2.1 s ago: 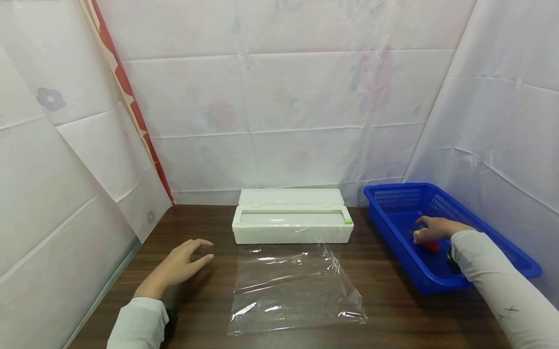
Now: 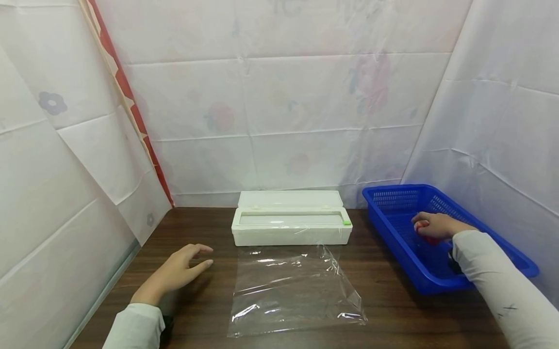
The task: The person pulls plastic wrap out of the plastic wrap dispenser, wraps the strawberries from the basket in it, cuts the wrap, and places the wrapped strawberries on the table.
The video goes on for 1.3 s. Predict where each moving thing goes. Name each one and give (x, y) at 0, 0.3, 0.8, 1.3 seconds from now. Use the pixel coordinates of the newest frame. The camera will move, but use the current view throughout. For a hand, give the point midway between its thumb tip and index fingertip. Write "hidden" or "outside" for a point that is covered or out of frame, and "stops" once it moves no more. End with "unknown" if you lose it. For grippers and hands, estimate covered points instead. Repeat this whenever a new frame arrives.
red strawberry: (428, 233) (427, 228) (423, 220) (418, 217)
left hand: (204, 257) (207, 258) (210, 256) (215, 255)
right hand: (411, 228) (411, 225) (404, 219) (398, 216)

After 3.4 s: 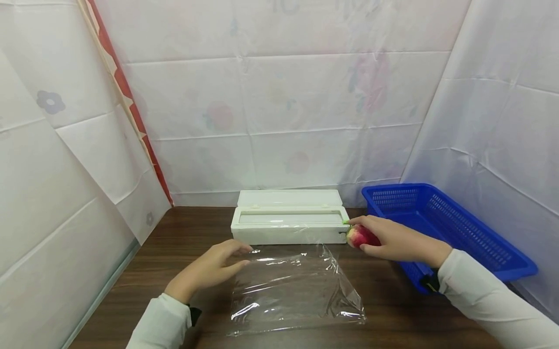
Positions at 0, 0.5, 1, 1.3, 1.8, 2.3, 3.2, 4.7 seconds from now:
red strawberry: (362, 238) (347, 247) (337, 254) (330, 257) (320, 262) (309, 266) (304, 267) (299, 287)
left hand: (242, 259) (254, 262) (259, 265) (265, 266) (277, 266) (289, 265) (290, 269) (282, 288)
right hand: (349, 237) (333, 246) (323, 251) (316, 255) (307, 258) (300, 264) (300, 269) (296, 289)

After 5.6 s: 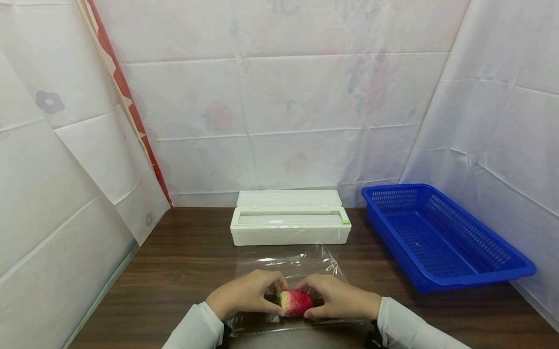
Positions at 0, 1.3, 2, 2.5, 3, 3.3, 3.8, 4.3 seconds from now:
left hand: (278, 304) (278, 305) (263, 299) (251, 324) (249, 329) (248, 328) (248, 318) (251, 311)
right hand: (292, 305) (291, 307) (310, 300) (333, 320) (335, 326) (336, 324) (334, 318) (329, 314)

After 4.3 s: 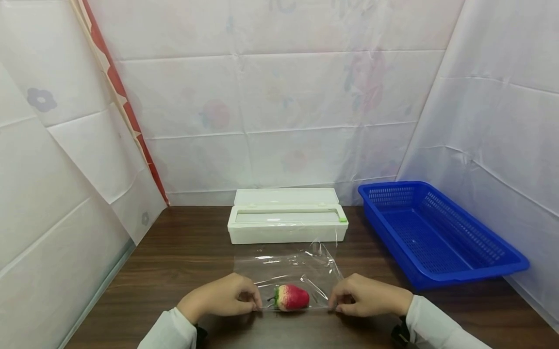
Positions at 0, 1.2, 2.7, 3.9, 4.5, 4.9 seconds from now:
red strawberry: (292, 297) (292, 287) (292, 282) (292, 280) stops
left hand: (249, 310) (253, 293) (259, 278) (270, 275) stops
right hand: (327, 312) (322, 295) (313, 279) (309, 274) (291, 282) (287, 278)

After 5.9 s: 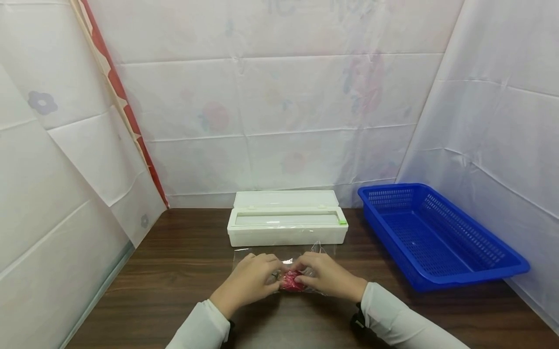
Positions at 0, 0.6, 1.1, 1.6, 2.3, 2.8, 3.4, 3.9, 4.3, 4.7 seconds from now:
red strawberry: (291, 280) (290, 282) (289, 281) (291, 282) (290, 279) (290, 273) (290, 269) (291, 266) (291, 264) (292, 262)
clear plastic wrap sheet: (287, 269) (287, 268) (287, 267) (287, 268) (287, 265) (287, 263) (287, 260) (287, 257) stops
left hand: (277, 279) (276, 283) (277, 283) (277, 284) (276, 282) (276, 272) (281, 273) (280, 268) (280, 262) (282, 259)
right hand: (286, 277) (287, 277) (283, 278) (283, 286) (283, 281) (283, 273) (285, 269) (286, 264) stops

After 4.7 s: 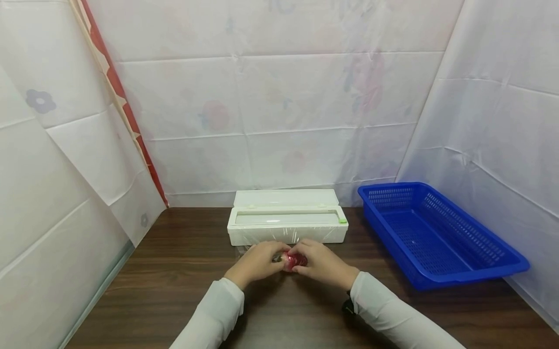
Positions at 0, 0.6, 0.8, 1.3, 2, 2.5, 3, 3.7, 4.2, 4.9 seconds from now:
left hand: (282, 258) (277, 254) (278, 253) (276, 251) (274, 251) (266, 248) (228, 219) (225, 222) stops
right hand: (284, 264) (283, 260) (283, 259) (282, 256) (284, 254) (284, 254) (282, 253) (283, 254) (285, 251) (306, 229)

